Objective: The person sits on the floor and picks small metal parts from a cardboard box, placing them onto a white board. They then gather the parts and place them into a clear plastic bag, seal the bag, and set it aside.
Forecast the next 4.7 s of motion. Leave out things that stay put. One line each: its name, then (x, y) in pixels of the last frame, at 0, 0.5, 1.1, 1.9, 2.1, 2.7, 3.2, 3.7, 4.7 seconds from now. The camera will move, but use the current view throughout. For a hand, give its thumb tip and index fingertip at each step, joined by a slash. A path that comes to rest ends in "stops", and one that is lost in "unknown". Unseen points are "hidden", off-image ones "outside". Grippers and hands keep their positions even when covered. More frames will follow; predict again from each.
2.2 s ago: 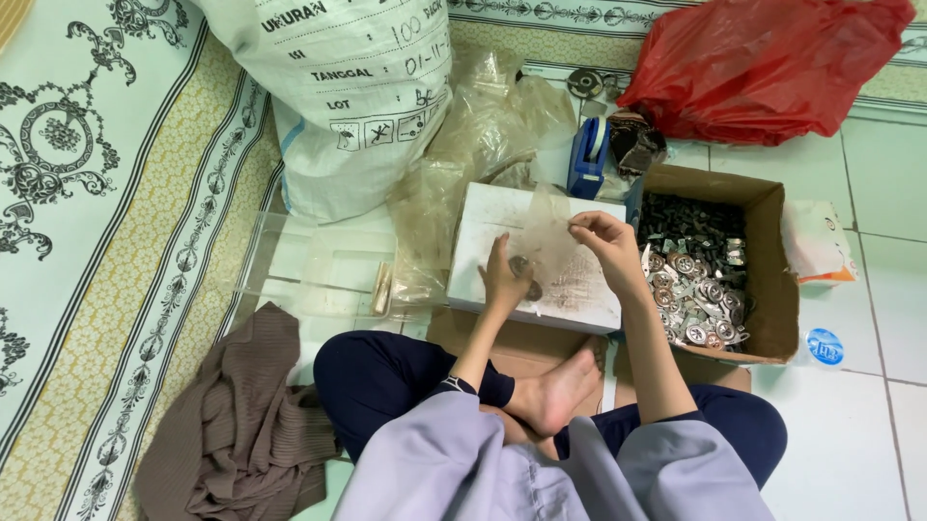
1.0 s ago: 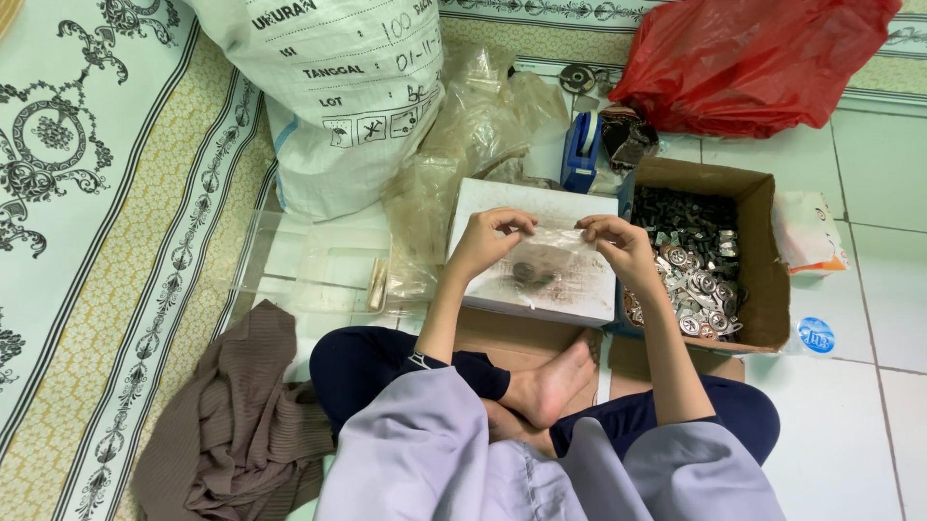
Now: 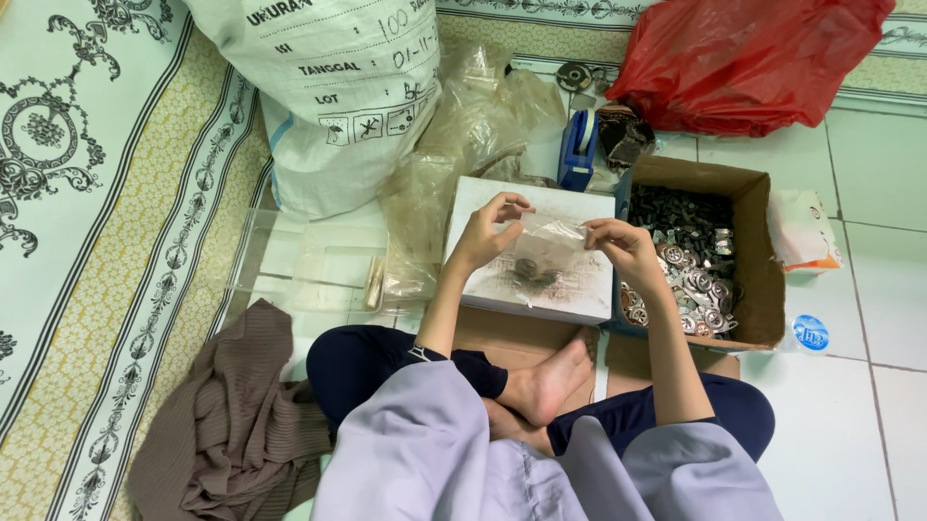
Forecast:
left hand: (523, 227)/(528, 207) (540, 227)/(536, 222) (530, 230)/(534, 229) (521, 232)/(530, 235) (530, 239)/(527, 233) (517, 236)/(526, 241) (521, 239)/(524, 227) (523, 250)/(526, 253) (528, 254)/(532, 253)
right hand: (592, 241)/(588, 246) (582, 239)/(586, 216) (589, 232)/(583, 235) (585, 249)/(573, 241) (577, 245)/(570, 234) (574, 249)/(567, 244) (572, 243)/(570, 233) (574, 259)/(571, 250) (568, 266)/(566, 258)

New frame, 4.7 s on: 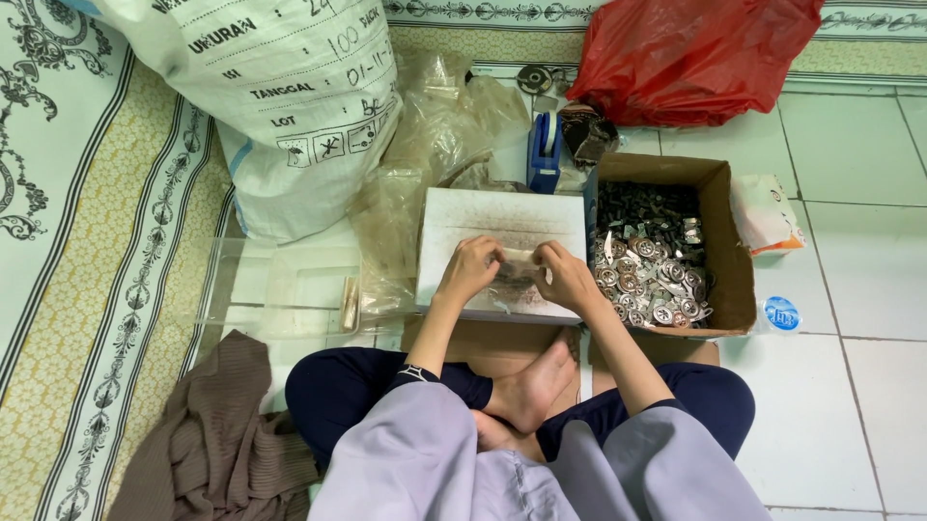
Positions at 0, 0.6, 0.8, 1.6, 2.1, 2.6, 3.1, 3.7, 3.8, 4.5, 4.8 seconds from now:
small clear plastic bag with round metal parts: (516, 275) (516, 266) (524, 256) (517, 253) (500, 257) (503, 252) (502, 258) (506, 257) (506, 258) (488, 259) (481, 270)
left hand: (498, 261)/(502, 260) (505, 253)/(507, 241) (514, 242)/(505, 227) (512, 237)/(509, 237) (491, 240)/(492, 242) (503, 237)/(500, 233) (496, 218)/(486, 245) (492, 222)/(497, 235) (494, 224)/(498, 240) (485, 265)/(472, 248) (473, 277)/(459, 250)
right hand: (538, 269)/(535, 262) (539, 249)/(536, 241) (539, 237)/(537, 230) (541, 223)/(540, 215) (522, 240)/(525, 235) (527, 230)/(527, 222) (521, 228)/(519, 220) (517, 236)/(516, 258) (519, 239)/(519, 263) (463, 239)/(488, 272) (494, 261)/(497, 270)

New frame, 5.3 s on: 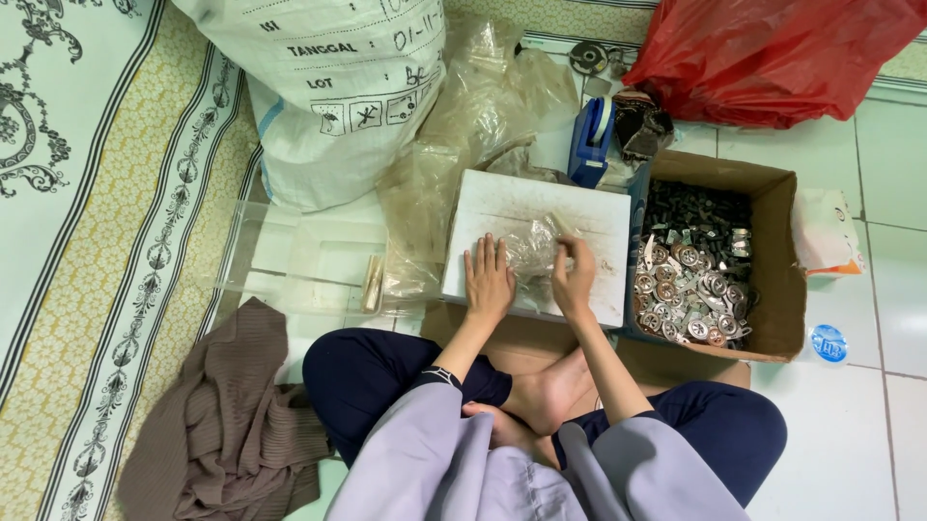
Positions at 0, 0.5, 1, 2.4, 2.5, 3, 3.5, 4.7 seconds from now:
small clear plastic bag with round metal parts: (527, 258) (534, 252) (536, 257) (549, 246) (550, 252) (559, 254) (558, 261) (548, 262)
left hand: (510, 269)/(501, 241) (516, 283)/(504, 245) (513, 273)/(503, 243) (540, 260)/(528, 230) (545, 258)/(528, 229) (546, 259)/(527, 230) (544, 267)/(524, 241) (528, 212)/(534, 222)
right hand: (559, 243)/(555, 235) (497, 264)/(496, 231) (539, 243)/(541, 216) (535, 254)/(529, 227) (556, 237)/(556, 210) (594, 227)/(616, 204) (602, 251)/(610, 245) (603, 231)/(595, 235)

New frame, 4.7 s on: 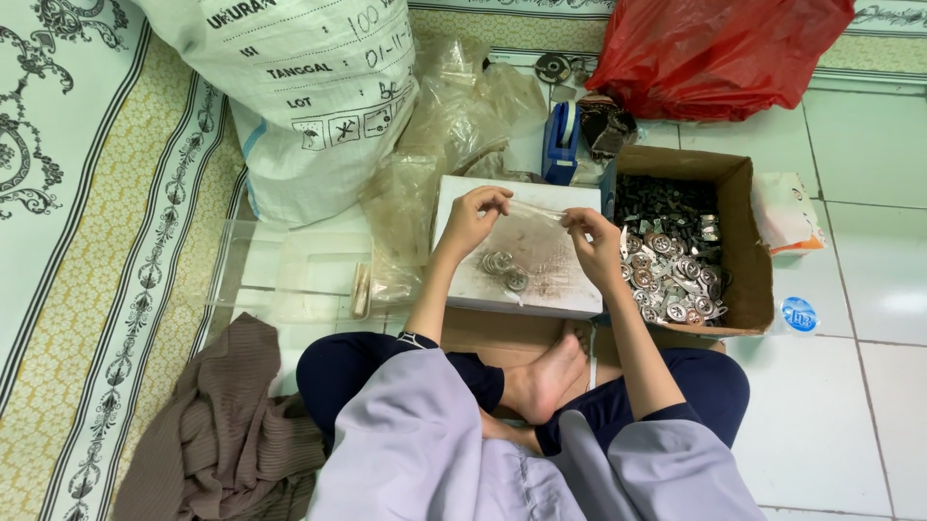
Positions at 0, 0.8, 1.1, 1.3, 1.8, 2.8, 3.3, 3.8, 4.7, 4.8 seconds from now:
left hand: (500, 204)/(506, 212) (518, 234)/(518, 196) (521, 216)/(526, 209) (521, 223)/(528, 213) (516, 227)/(518, 222) (503, 235)/(514, 240) (514, 236)/(515, 234) (506, 231)/(512, 226) (510, 240)/(508, 236) (510, 240)/(515, 233)
right hand: (572, 217)/(564, 221) (564, 226)/(568, 214) (563, 229)/(568, 214) (568, 227)/(568, 222) (574, 237)/(566, 235) (574, 244)/(562, 248) (562, 248)/(554, 244) (565, 243)/(558, 243) (550, 250)/(553, 240) (552, 252)/(549, 248)

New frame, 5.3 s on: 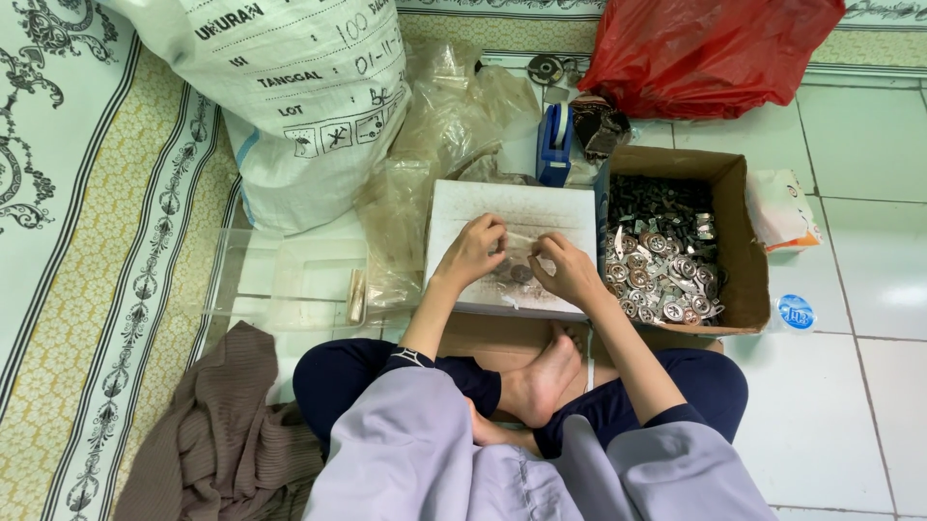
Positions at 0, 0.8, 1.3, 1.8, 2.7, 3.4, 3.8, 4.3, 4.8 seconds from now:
small clear plastic bag with round metal parts: (519, 265) (516, 264) (515, 257) (515, 257) (538, 257) (540, 265) (538, 268) (538, 262) (533, 257)
left hand: (502, 249)/(500, 249) (495, 246)/(502, 241) (490, 246)/(499, 247) (492, 240)/(496, 232) (528, 241)/(523, 220) (540, 249)/(549, 239) (540, 252)/(545, 249) (545, 256)/(561, 256) (537, 243)/(548, 261)
right hand: (532, 258)/(532, 254) (540, 254)/(532, 254) (534, 254)/(536, 233) (540, 244)/(528, 233) (591, 236)/(564, 238) (558, 248)/(556, 237) (565, 256)/(562, 242) (568, 240)/(567, 242) (565, 239)/(553, 239)

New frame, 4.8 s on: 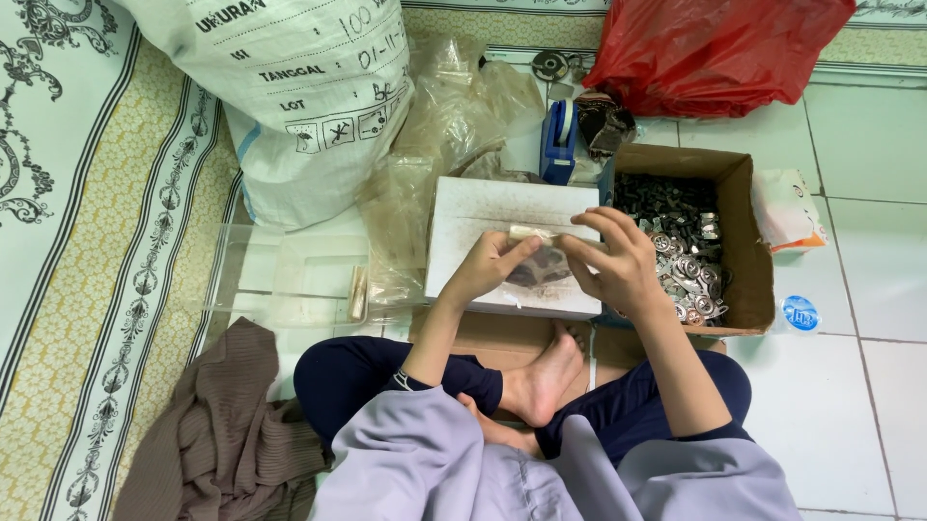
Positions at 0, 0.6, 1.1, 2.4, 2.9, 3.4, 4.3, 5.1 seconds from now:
left hand: (543, 244)/(554, 262) (538, 265)/(558, 227) (529, 235)/(537, 249) (526, 241)/(534, 236) (533, 240)/(542, 233) (537, 233)/(539, 246) (543, 246)/(548, 248) (520, 228)/(520, 239)
right hand: (571, 240)/(559, 240) (563, 243)/(563, 228) (584, 252)/(559, 250) (569, 250)/(551, 245) (562, 253)/(559, 242) (558, 249)/(554, 241) (565, 248)/(561, 247) (548, 247)/(548, 233)

